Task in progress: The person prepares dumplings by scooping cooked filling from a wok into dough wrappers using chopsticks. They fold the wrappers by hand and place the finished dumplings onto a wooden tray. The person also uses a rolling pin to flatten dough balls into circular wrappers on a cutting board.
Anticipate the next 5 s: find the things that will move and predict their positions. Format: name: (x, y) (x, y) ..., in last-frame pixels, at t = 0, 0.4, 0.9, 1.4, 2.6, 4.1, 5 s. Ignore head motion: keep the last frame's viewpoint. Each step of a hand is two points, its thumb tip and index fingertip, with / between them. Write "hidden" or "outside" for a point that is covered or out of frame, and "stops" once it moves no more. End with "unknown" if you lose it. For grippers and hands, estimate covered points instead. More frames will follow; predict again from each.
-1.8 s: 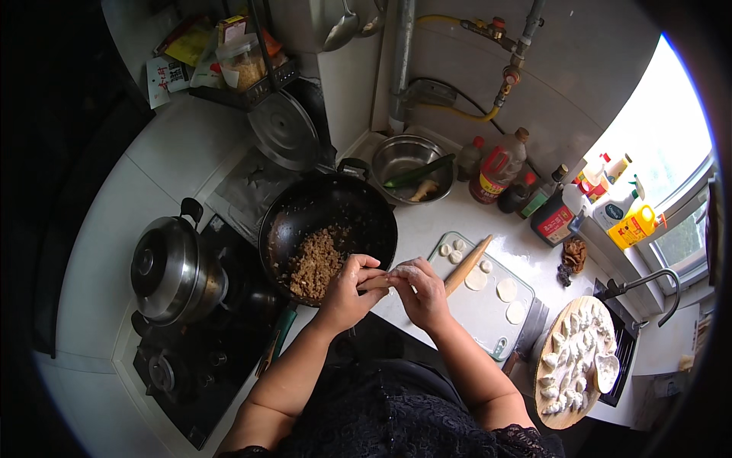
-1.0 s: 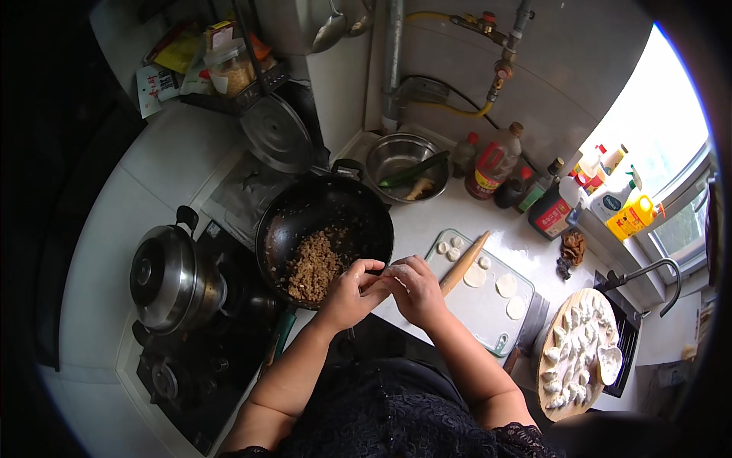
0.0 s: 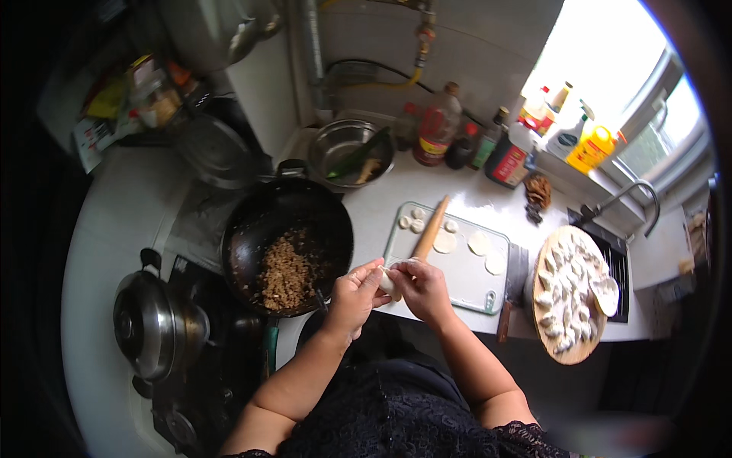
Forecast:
half-folded dumpling: (387, 282) (429, 293) (513, 294) (555, 318) hidden hidden hidden
round dough wrapper (dumpling): (480, 243) (480, 243) (480, 243) (480, 243) (480, 243) (377, 262) (290, 284)
left hand: (377, 270)/(386, 263) (424, 284)/(431, 279) (510, 293)/(508, 284) (555, 317)/(552, 309) (478, 289)/(469, 283) (354, 264)/(382, 250) (263, 282)/(279, 269)
right hand: (392, 275)/(391, 269) (435, 285)/(437, 279) (519, 298)/(519, 294) (560, 324)/(560, 320) (494, 272)/(493, 268) (399, 261)/(390, 258) (293, 263)/(288, 278)

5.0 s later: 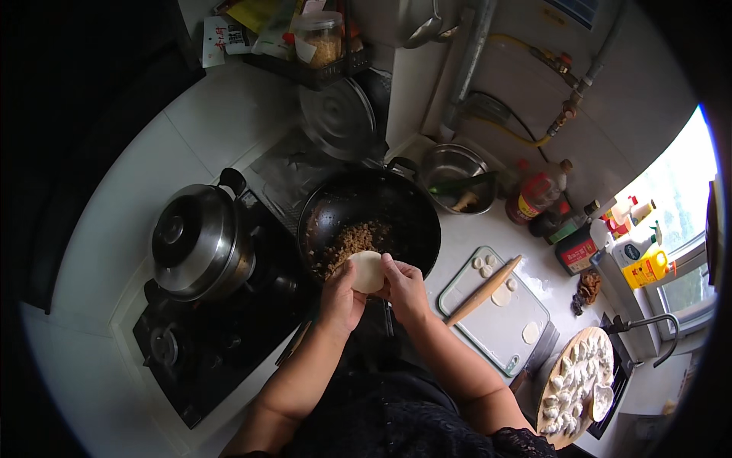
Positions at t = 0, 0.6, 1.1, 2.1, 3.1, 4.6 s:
round dough wrapper (dumpling): (366, 271) (351, 263) (329, 270) (329, 277) (340, 268) (349, 268)
pair of black chopsticks: (388, 315) (388, 315) (385, 270) (404, 249) (433, 242) (418, 251)
left hand: (351, 260)/(367, 254) (338, 249)/(351, 246) (311, 257)/(326, 254) (312, 263)/(325, 260) (323, 254)/(339, 251) (321, 249)/(347, 248)
right hand: (386, 255)/(371, 266) (403, 261)/(402, 251) (382, 266)/(388, 265) (397, 240)/(400, 249) (428, 227)/(424, 235) (434, 232)/(427, 242)

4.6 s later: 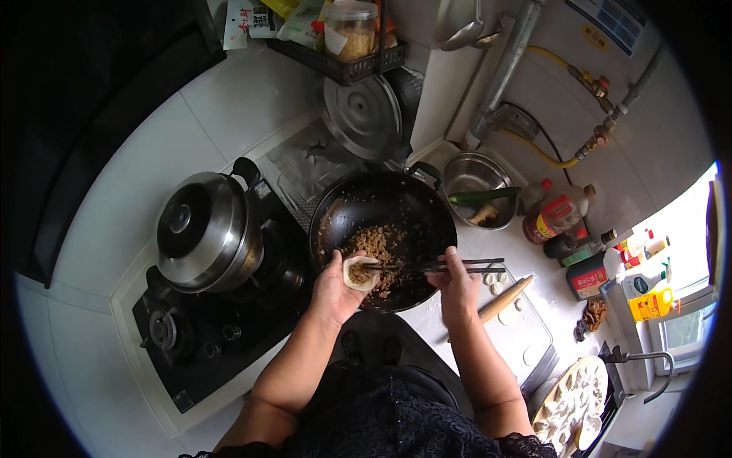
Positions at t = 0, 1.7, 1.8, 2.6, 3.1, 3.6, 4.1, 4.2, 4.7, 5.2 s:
round dough wrapper (dumpling): (360, 273) (392, 264) (393, 265) (401, 274) (409, 279) (408, 283) (404, 285) (404, 285) (401, 286) (409, 279)
pair of black chopsticks: (435, 266) (395, 324) stops
left hand: (334, 251)/(361, 253) (391, 269)/(394, 248) (392, 270)/(395, 248) (398, 282)/(399, 261) (410, 287)/(413, 267) (410, 293)/(416, 275) (416, 294)/(410, 264) (416, 294)/(409, 264) (416, 297)/(412, 261) (415, 289)/(406, 275)
right hand: (453, 248)/(444, 257) (404, 278)/(410, 258) (402, 279)/(407, 259) (421, 281)/(419, 275) (428, 281)/(428, 275) (425, 286)/(427, 277) (423, 289)/(424, 283) (420, 290)/(423, 283) (417, 288)/(419, 282) (420, 284)/(422, 275)

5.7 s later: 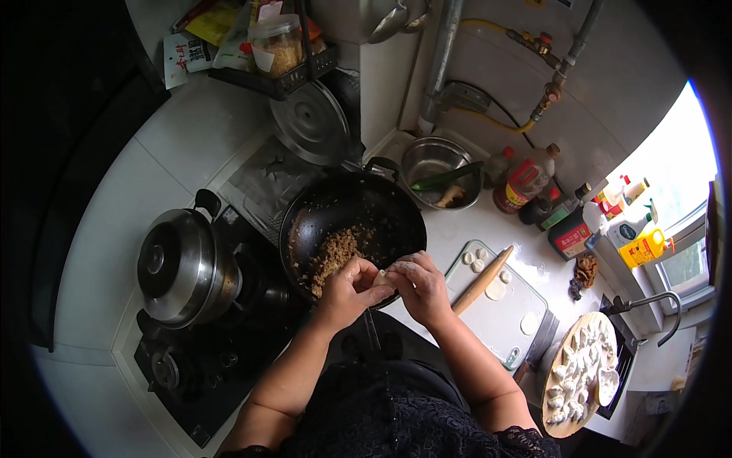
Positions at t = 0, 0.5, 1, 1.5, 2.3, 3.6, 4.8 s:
round dough wrapper (dumpling): (382, 278) (383, 281) (386, 282) (393, 290) (391, 285) (554, 371) hidden
left hand: (389, 290)/(378, 277) (392, 288)/(383, 278) (393, 284)/(388, 273) (376, 270)/(388, 265) (384, 276)/(393, 269) (559, 370)/(558, 362) (488, 348)/(487, 339)
right hand: (391, 277)/(392, 269) (392, 278)/(394, 270) (393, 278)/(392, 267) (396, 276)/(396, 270) (399, 279)/(401, 272) (555, 379)/(561, 365) (508, 320)/(523, 315)

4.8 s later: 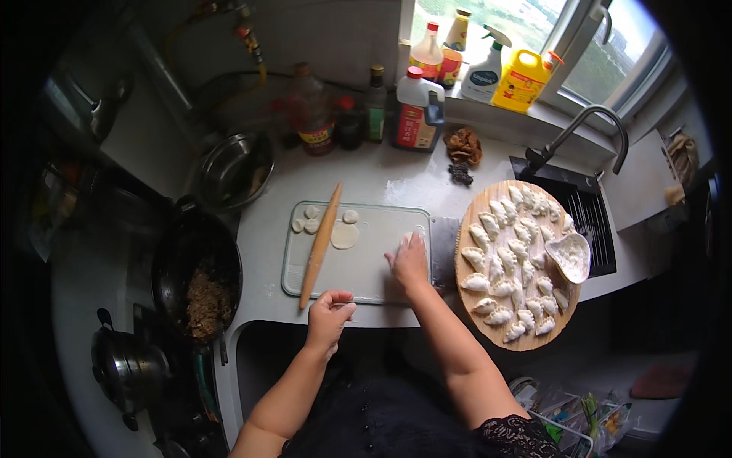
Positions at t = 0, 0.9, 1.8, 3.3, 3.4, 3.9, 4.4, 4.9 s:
round dough wrapper (dumpling): (408, 242) (331, 253) (183, 324) (195, 312) (197, 312) (198, 319) (196, 326) (198, 325)
pair of black chopsticks: (219, 347) (219, 347) (206, 344) (153, 347) (153, 350) (165, 312) (194, 280) (201, 278)
left hand: (355, 305)/(350, 296) (284, 290)/(295, 284) (161, 324)/(173, 312) (173, 317)/(183, 301) (176, 317)/(185, 301) (174, 320)/(186, 306) (173, 327)/(184, 314) (176, 325)/(187, 313)
right hand: (387, 256)/(404, 239) (324, 264)/(334, 262) (217, 337)/(215, 331) (195, 342)/(186, 337) (196, 347)/(186, 341) (198, 278)/(208, 286) (217, 261)/(228, 265) (220, 266)/(232, 268)

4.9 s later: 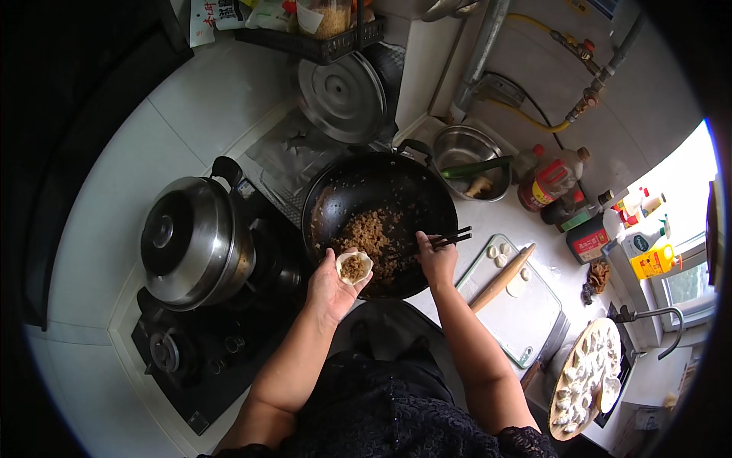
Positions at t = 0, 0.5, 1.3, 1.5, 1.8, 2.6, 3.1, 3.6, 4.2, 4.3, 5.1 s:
round dough wrapper (dumpling): (353, 267) (344, 264) (358, 267) (358, 266) (361, 267) (376, 268) (386, 282) (382, 273) (386, 269) stops
pair of black chopsticks: (435, 243) (417, 247) (422, 249) (421, 254) (424, 252) (394, 306) stops
left hand: (327, 249)/(354, 248) (319, 248)/(344, 247) (329, 246)/(358, 245) (329, 245)/(359, 245) (330, 246)/(361, 246) (348, 237)/(382, 248) (381, 257)/(403, 261) (387, 277)/(392, 258) (384, 266)/(392, 257) (383, 264)/(392, 256) (391, 266)/(401, 260)
right hand: (419, 233)/(422, 241) (426, 228)/(420, 239) (430, 228)/(423, 241) (424, 233)/(418, 245) (427, 229)/(421, 243) (408, 286)/(405, 270) (399, 281)/(396, 271) (405, 281)/(408, 266) (403, 280)/(404, 268) (403, 277)/(402, 269) (408, 273)/(404, 268)

